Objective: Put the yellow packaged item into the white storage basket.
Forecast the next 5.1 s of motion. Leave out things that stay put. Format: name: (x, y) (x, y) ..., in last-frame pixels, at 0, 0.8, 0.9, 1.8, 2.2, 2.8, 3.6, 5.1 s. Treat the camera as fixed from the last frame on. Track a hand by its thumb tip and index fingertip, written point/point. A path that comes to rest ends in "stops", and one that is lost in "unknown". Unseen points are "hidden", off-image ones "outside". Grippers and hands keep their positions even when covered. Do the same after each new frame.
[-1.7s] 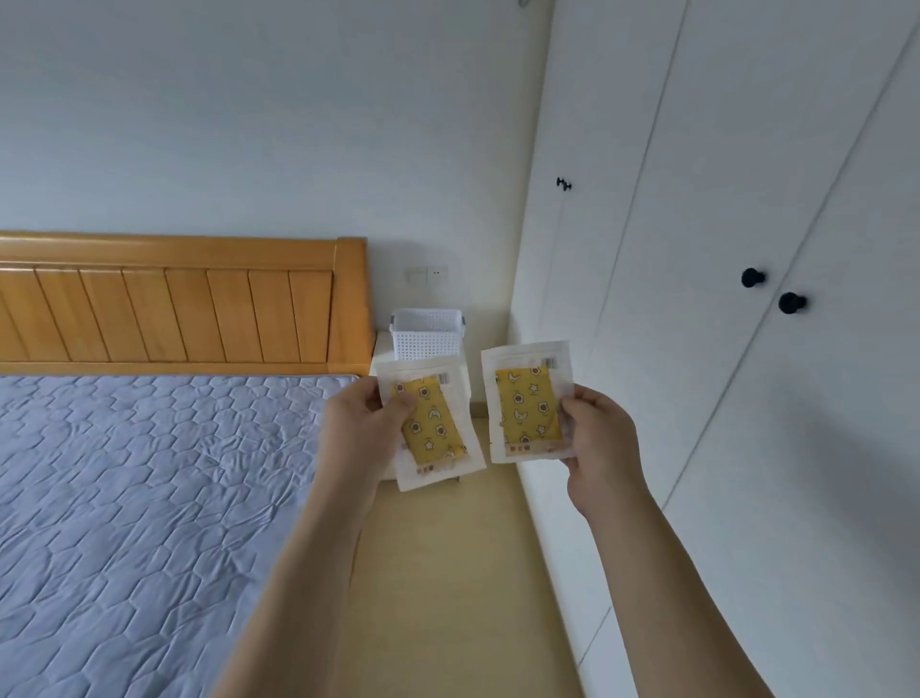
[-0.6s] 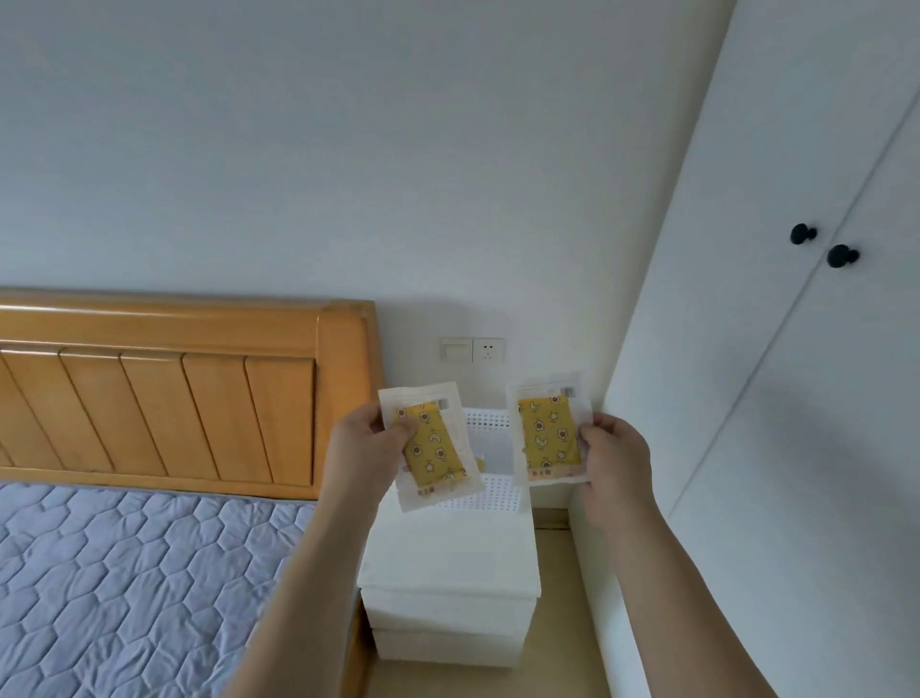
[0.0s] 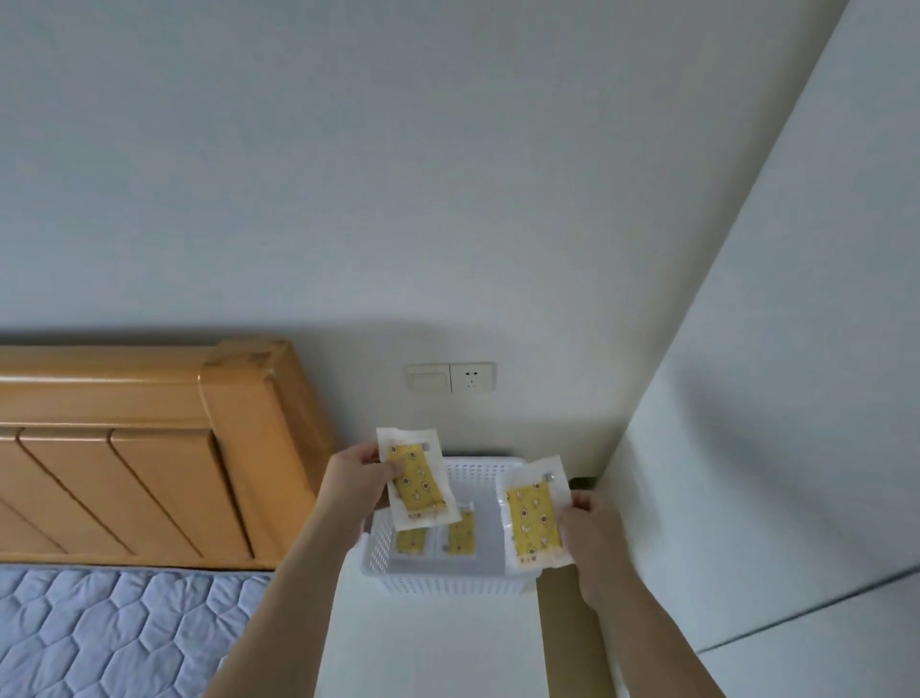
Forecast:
yellow packet in white wrapper: (417, 479) (480, 510) (485, 511) (488, 505) (488, 505) (488, 505) hidden hidden
yellow packet in white wrapper: (533, 517) (490, 544) (490, 546) (482, 546) (482, 547) (490, 551) hidden hidden
left hand: (398, 467)/(401, 456) (475, 516)/(474, 517) (477, 515)/(476, 518) (460, 544)/(461, 552) (467, 549)/(467, 551) (472, 554)/(472, 557) (352, 492)/(347, 489) unknown
right hand: (568, 517)/(555, 503) (508, 539)/(503, 536) (511, 542)/(506, 539) (506, 547)/(501, 537) (508, 550)/(497, 537) (500, 553)/(501, 549) (425, 498)/(423, 487) unknown

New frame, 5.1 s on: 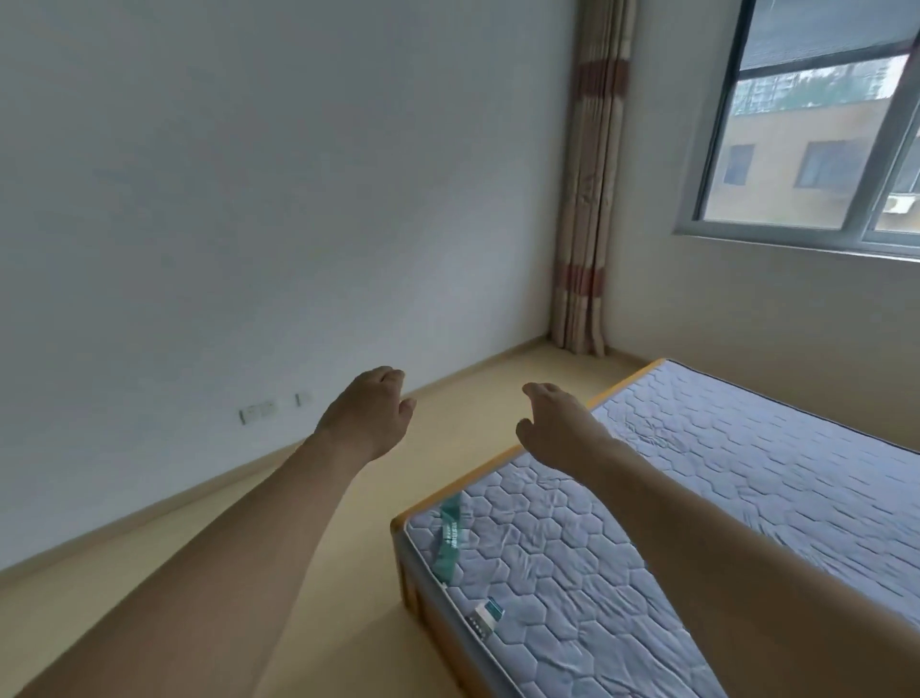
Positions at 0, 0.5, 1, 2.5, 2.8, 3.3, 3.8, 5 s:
left hand: (411, 393)/(400, 367) (312, 285)/(305, 278) (292, 239)/(289, 231) (477, 207)/(479, 206) (513, 204)/(514, 205) (576, 200)/(580, 195) (651, 198)/(659, 193) (865, 211)/(876, 211)
right hand: (534, 423)/(529, 401) (386, 293)/(392, 289) (337, 245)/(347, 247) (488, 210)/(498, 211) (526, 205)/(536, 205) (584, 205)/(595, 205) (658, 204)/(670, 204) (862, 218)/(877, 220)

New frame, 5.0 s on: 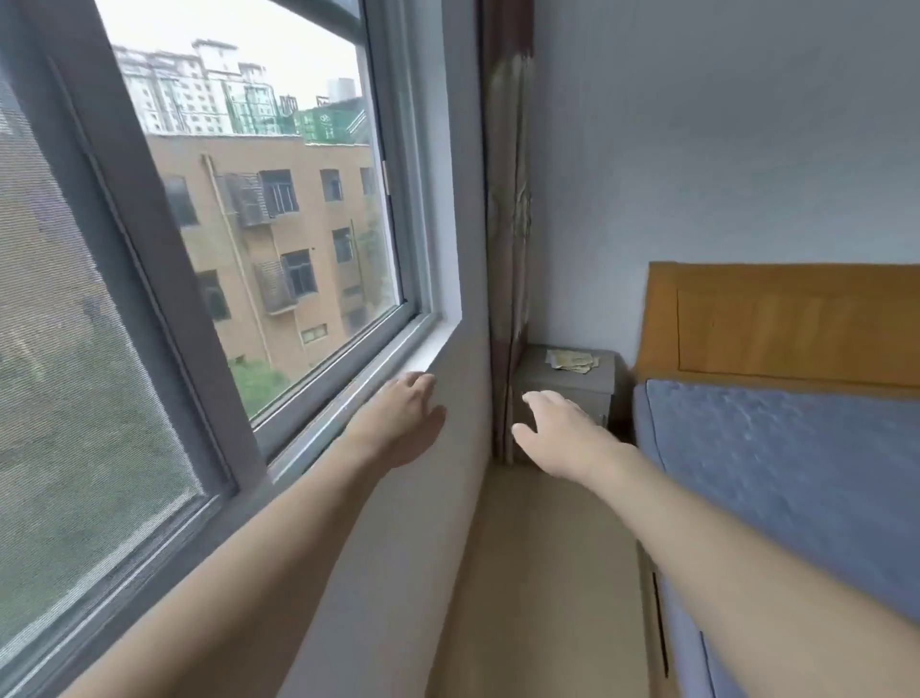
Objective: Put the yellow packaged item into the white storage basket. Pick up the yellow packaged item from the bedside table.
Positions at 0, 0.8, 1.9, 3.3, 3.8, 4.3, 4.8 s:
yellow packet in white wrapper: hidden hidden (564, 309) (553, 369) (567, 316) (637, 247) (754, 257)
yellow packet in white wrapper: hidden hidden (574, 302) (580, 355) (598, 308) (657, 233) (748, 247)
left hand: (439, 404)/(428, 388) (542, 290)/(537, 289) (555, 299)/(549, 304) (553, 362)/(548, 365) (565, 312)/(563, 311) (631, 242)/(635, 241) (740, 242)/(744, 241)
right hand: (520, 422)/(528, 402) (592, 301)/(595, 296) (584, 294)/(588, 298) (588, 355)/(587, 353) (602, 307)/(601, 307) (671, 232)/(668, 234) (770, 238)/(766, 249)

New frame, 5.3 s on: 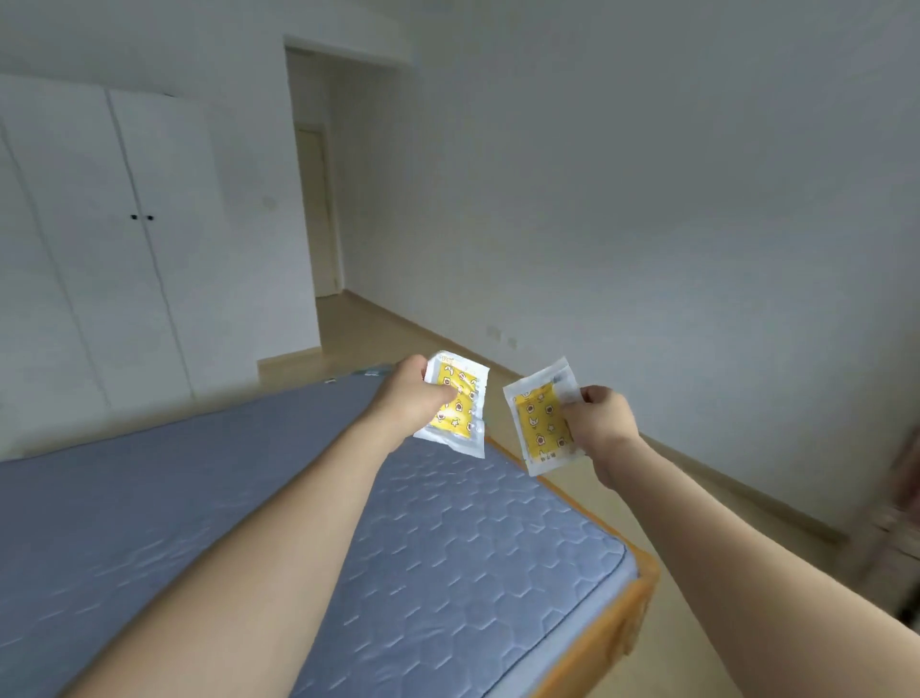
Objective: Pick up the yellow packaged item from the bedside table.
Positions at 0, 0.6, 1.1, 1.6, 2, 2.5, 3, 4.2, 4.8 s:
yellow packet in white wrapper: (454, 402) (663, 338) (752, 312) (757, 290) (703, 270) (623, 254) (554, 242) (421, 236) (352, 233)
yellow packet in white wrapper: (545, 419) (731, 349) (810, 318) (812, 288) (747, 270) (656, 252) (587, 235) (439, 232) (365, 231)
left hand: (452, 388)/(440, 385) (670, 321)/(666, 315) (760, 296)/(754, 293) (767, 275)/(763, 273) (710, 258)/(707, 256) (634, 243)/(626, 243) (562, 234)/(559, 232) (424, 229)/(421, 228) (354, 229)/(352, 228)
right hand: (576, 404)/(559, 404) (759, 332)/(746, 340) (834, 312)/(823, 310) (831, 285)/(825, 282) (761, 266)/(756, 266) (664, 253)/(661, 250) (591, 237)/(589, 234) (440, 234)/(438, 232) (366, 234)/(363, 233)

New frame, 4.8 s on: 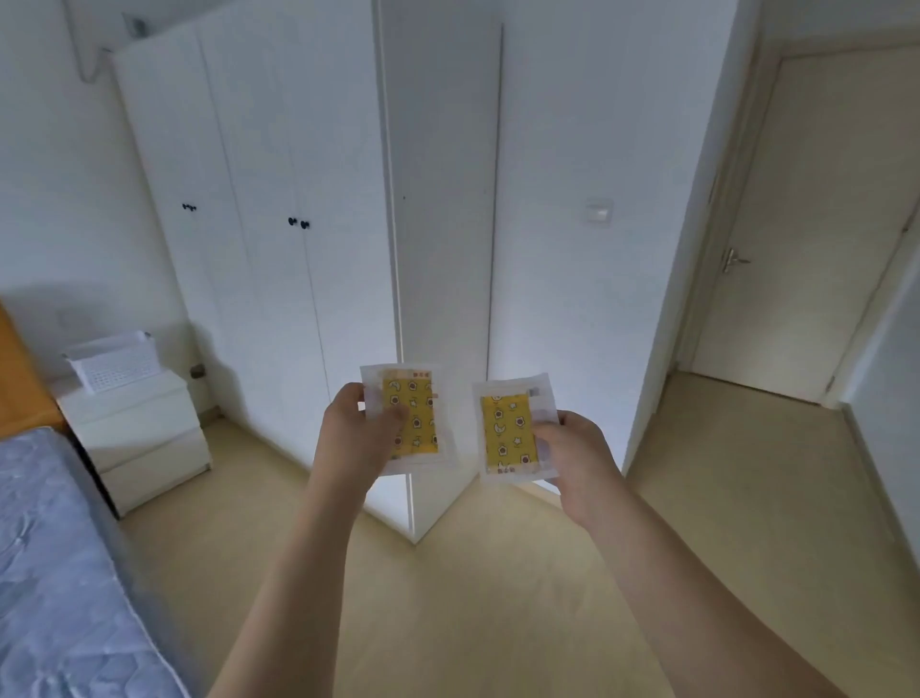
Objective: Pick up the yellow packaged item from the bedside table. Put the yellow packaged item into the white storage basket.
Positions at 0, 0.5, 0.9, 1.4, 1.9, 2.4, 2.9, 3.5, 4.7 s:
yellow packet in white wrapper: (408, 417) (320, 318) (258, 266) (153, 261) (97, 255) (65, 254) (80, 315) (102, 376) hidden
yellow packet in white wrapper: (512, 429) (382, 323) (308, 273) (199, 262) (144, 258) (114, 258) (105, 305) (123, 367) (121, 372)
left hand: (397, 408)/(390, 398) (312, 322)/(305, 318) (242, 281)/(236, 278) (140, 276)/(133, 276) (87, 269)/(80, 269) (58, 266)/(51, 265) (71, 314)/(72, 318) (92, 367)/(90, 372) (97, 373)/(102, 372)
right hand: (537, 435)/(520, 426) (400, 334)/(390, 330) (323, 289)/(314, 286) (213, 278)/(206, 276) (160, 272)/(153, 271) (127, 272)/(123, 270) (116, 308)/(115, 311) (131, 363)/(124, 365) (132, 365)/(131, 370)

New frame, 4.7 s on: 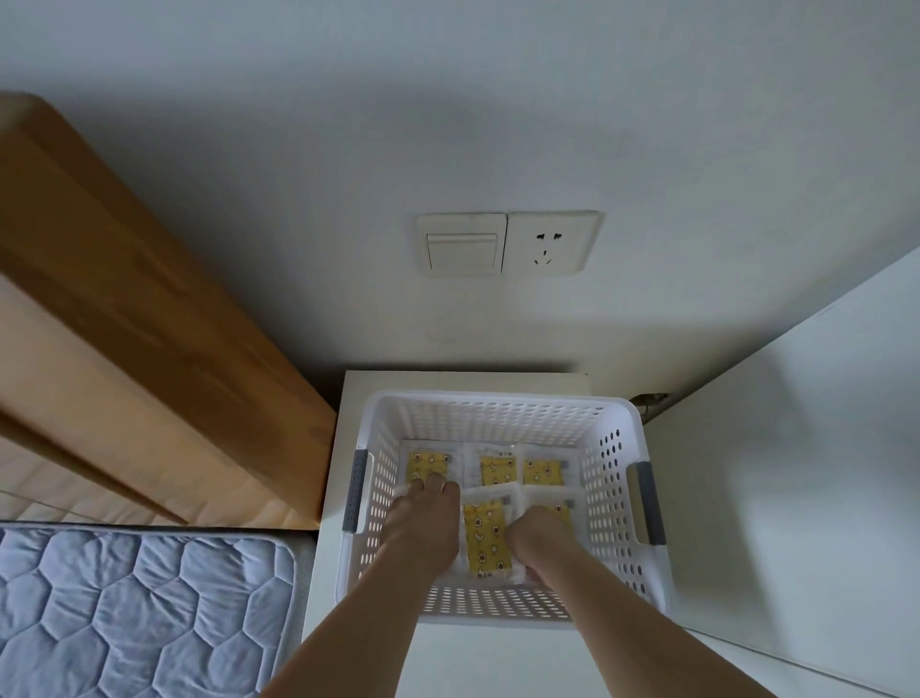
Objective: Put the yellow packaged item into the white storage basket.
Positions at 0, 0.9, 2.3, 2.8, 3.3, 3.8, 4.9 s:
yellow packet in white wrapper: (487, 537) outside hidden hidden hidden hidden hidden
left hand: (430, 519)/(447, 486) outside unknown
right hand: (526, 533)/(517, 544) (276, 433)/(289, 340) unknown

